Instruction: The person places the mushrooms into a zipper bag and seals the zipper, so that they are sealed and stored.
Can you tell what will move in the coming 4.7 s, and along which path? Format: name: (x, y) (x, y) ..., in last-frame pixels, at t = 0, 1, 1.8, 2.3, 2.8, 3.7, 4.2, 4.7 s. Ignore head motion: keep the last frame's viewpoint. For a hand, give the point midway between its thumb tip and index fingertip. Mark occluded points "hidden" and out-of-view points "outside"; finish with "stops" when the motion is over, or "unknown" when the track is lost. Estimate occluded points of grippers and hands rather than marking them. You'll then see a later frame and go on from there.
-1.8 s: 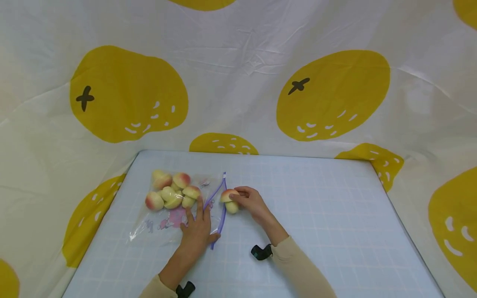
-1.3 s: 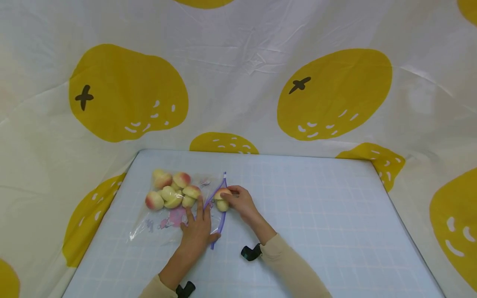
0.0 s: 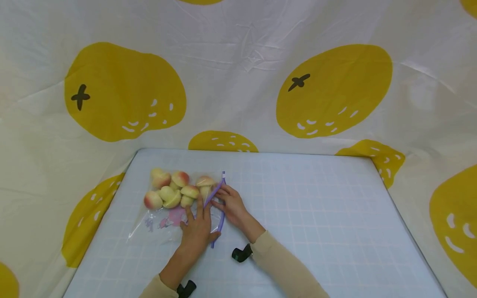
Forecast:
left hand: (212, 221) (212, 221) (212, 222) (212, 222) (215, 221) (211, 204) (212, 178) (218, 165)
right hand: (215, 191) (212, 191) (224, 193) (237, 191) (245, 188) (253, 187) (249, 183) (242, 179)

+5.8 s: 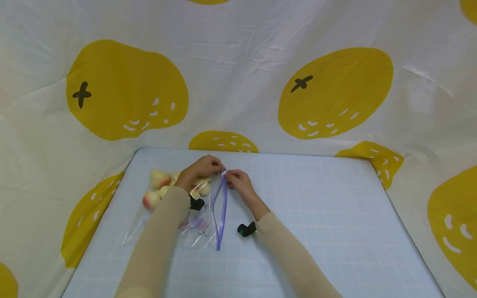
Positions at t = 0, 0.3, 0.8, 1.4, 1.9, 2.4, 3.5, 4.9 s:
right hand: (225, 175) (224, 175) (225, 176) (225, 177) (225, 179) (223, 181) (222, 187) (220, 194)

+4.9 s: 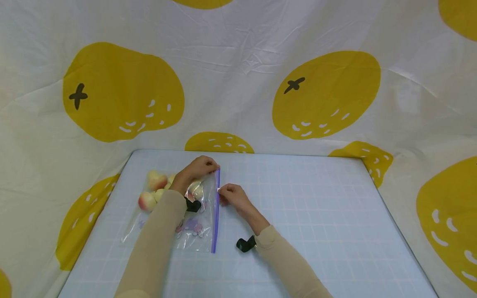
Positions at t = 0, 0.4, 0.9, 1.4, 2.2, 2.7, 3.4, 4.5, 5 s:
right hand: (216, 194) (216, 196) (216, 199) (215, 202) (216, 210) (215, 214) (215, 219) (215, 231) (216, 238)

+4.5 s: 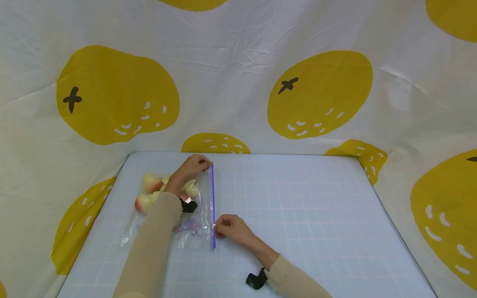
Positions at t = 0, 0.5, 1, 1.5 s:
right hand: (212, 232) (213, 238) (213, 244) (214, 245)

